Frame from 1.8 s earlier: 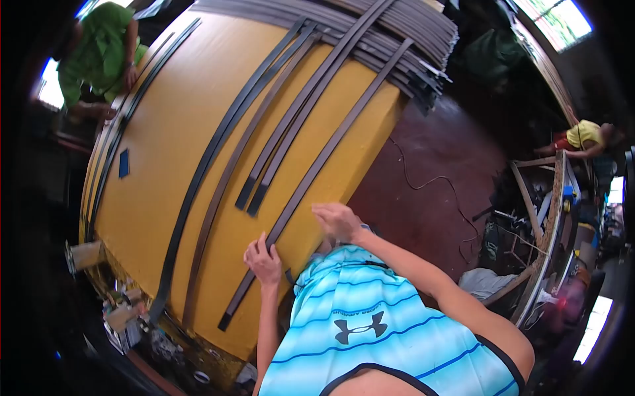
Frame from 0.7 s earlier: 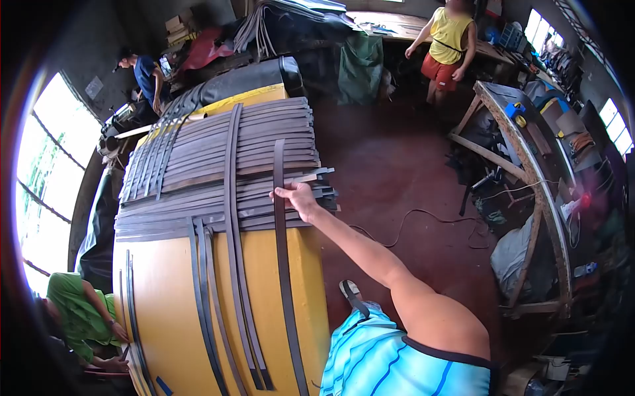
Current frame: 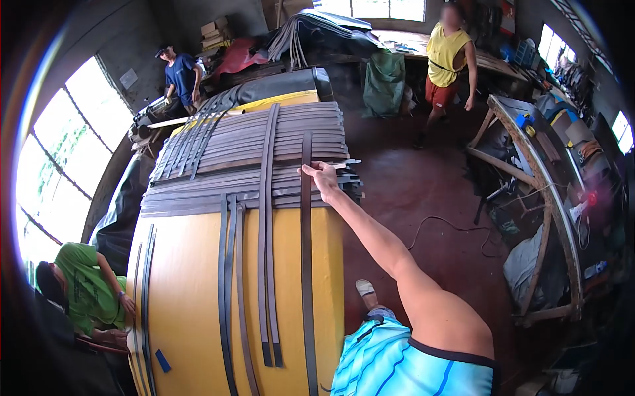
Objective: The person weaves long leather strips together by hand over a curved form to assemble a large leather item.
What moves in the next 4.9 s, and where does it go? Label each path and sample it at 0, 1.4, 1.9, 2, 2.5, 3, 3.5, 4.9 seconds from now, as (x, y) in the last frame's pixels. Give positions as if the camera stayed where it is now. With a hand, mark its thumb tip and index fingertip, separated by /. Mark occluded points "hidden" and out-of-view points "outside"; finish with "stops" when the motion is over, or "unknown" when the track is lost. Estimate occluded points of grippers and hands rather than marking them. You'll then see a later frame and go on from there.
gray-brown leather strip with black tip: (308, 282) (308, 300) (310, 311) (309, 306) (318, 326) (316, 324) (319, 328) (279, 209)
left hand: (307, 370)/(307, 370) (304, 389)/(305, 388) outside outside outside (325, 395)/(316, 394) outside (282, 306)/(272, 299)
right hand: (303, 167)/(303, 167) (291, 160)/(296, 163) (284, 157)/(286, 161) (287, 162)/(290, 164) (318, 266)/(322, 275) (319, 347)/(328, 352) (300, 250)/(297, 248) (281, 148)/(283, 143)

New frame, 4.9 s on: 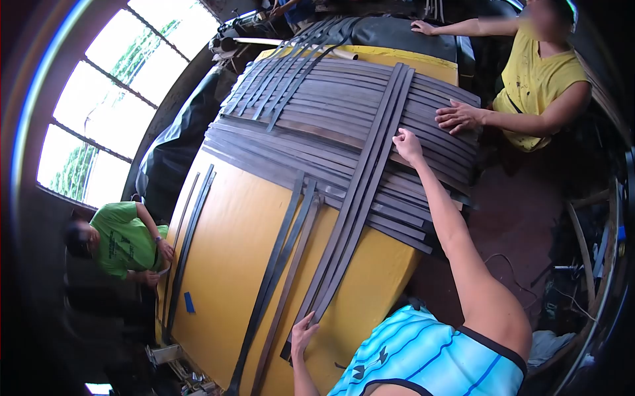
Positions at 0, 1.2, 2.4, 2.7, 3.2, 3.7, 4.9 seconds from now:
gray-brown leather strip with black tip: (363, 211) (367, 229) (358, 237) stops
long black leather strip: (267, 285) (267, 285) (267, 285) (267, 285) (268, 297) (269, 306) (268, 302)
left hand: (319, 325)/(313, 311) (324, 326)/(310, 317) (305, 352)/(291, 351) (306, 356)/(295, 354) (246, 355)/(242, 353) (227, 377)/(226, 375) outside/(186, 394)
right hand: (393, 137)/(399, 128) (372, 209)/(370, 177) (367, 228)/(362, 208) (342, 301)/(334, 288) (326, 345)/(326, 340) (340, 342)/(342, 338) (292, 350)/(294, 345)

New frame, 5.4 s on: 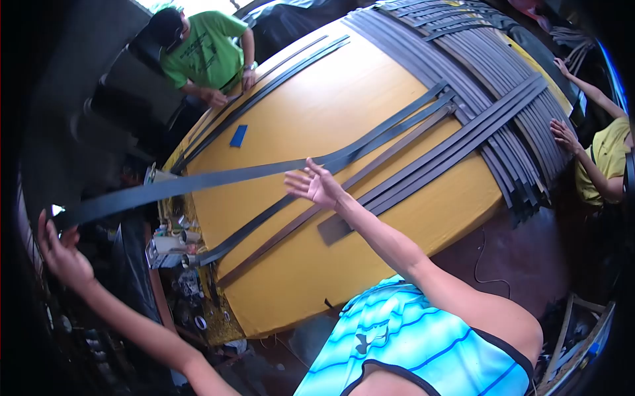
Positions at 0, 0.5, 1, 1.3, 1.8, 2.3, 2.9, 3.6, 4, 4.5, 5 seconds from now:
long black leather strip: (273, 169) (322, 170) (370, 196) (393, 216) (389, 242) (346, 263) (304, 275) (268, 290) (334, 275) (389, 258) (364, 255)
left hand: (50, 226)/(47, 214) (91, 337)/(83, 330) (158, 331)/(151, 327) (170, 319)/(163, 316) (188, 318)/(174, 305) (186, 311)/(187, 307) (137, 336)/(136, 332) (122, 303)/(114, 257) unknown
right hand: (306, 162)/(296, 169) (439, 86)/(432, 79) (500, 95)/(492, 85) (526, 106)/(512, 91) (540, 115)/(528, 102) (559, 129)/(544, 117) (505, 152)/(515, 151) (127, 270)/(136, 261) unknown

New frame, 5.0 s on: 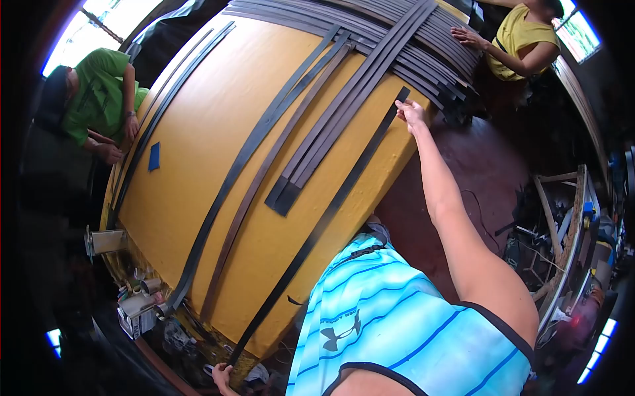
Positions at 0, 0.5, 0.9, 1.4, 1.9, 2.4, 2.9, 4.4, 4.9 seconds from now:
long black leather strip: (322, 224) (324, 238) stops
long brown leather strip: (261, 172) (261, 172) (261, 172) (215, 239) (201, 250) (251, 195) (288, 198) (298, 212) (295, 211)
left hand: (231, 369)/(224, 365) (243, 300)/(237, 295) (222, 266)/(214, 262) (223, 265)/(216, 263) (205, 271)/(195, 264) (209, 310)/(200, 303) (227, 337)/(220, 327) (269, 363)/(265, 354) (271, 364)/(266, 355)
right hand: (395, 99)/(400, 101) (372, 142)/(383, 120) (369, 132)/(372, 115) (314, 162)/(312, 149) (250, 215)/(251, 218) (338, 54)/(326, 57) (368, 39)/(360, 34) (336, 46)/(330, 52) (321, 90)/(332, 87)

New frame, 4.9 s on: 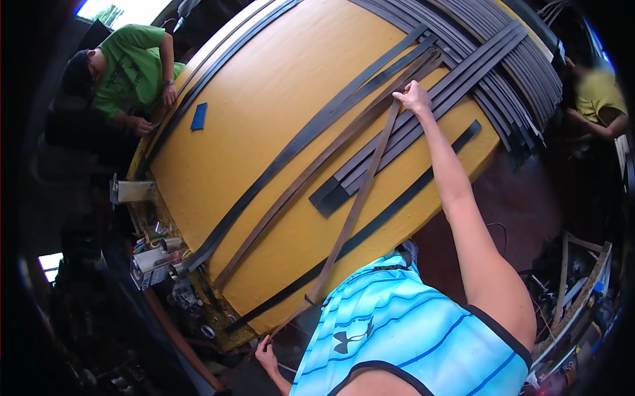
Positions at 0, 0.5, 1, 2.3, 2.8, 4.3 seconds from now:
long black leather strip: (369, 230) (369, 230) (369, 230) (369, 230) (427, 183) (432, 177)
long brown leather strip: (343, 236) (359, 237) (367, 244) (417, 205) (463, 131) (463, 136)
left hand: (269, 344)/(267, 335) (263, 340)/(264, 339) (267, 327)/(265, 327) (480, 153)/(475, 140) (467, 137)/(461, 127) (469, 140)/(466, 132)
right hand: (394, 92)/(406, 91) (455, 55)/(452, 54) (500, 114)/(500, 114) (492, 126)/(487, 130) (472, 134)/(478, 124) (477, 135)/(479, 123)

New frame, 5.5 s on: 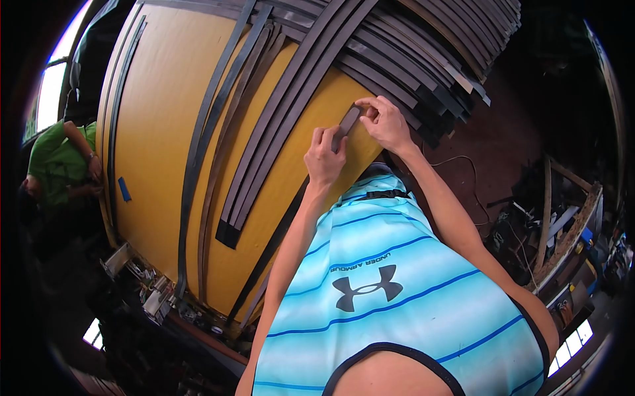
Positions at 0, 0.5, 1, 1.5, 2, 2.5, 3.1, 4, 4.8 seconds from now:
long black leather strip: (289, 215) (289, 214) (289, 213) (288, 214) (289, 214) (288, 215) (288, 216) (272, 242) (271, 243)
long brown leather strip: (346, 124) (347, 124) (347, 124) (346, 124) (346, 125) (346, 125) (346, 125) (323, 160) (324, 160)
right hand: (364, 119)/(359, 106) (364, 117)/(359, 105) (364, 116)/(360, 104) (359, 112)/(360, 104) (359, 112)/(360, 104) (355, 114)/(360, 104) (354, 114)/(360, 103) (356, 125)/(345, 121) (353, 128)/(344, 123)

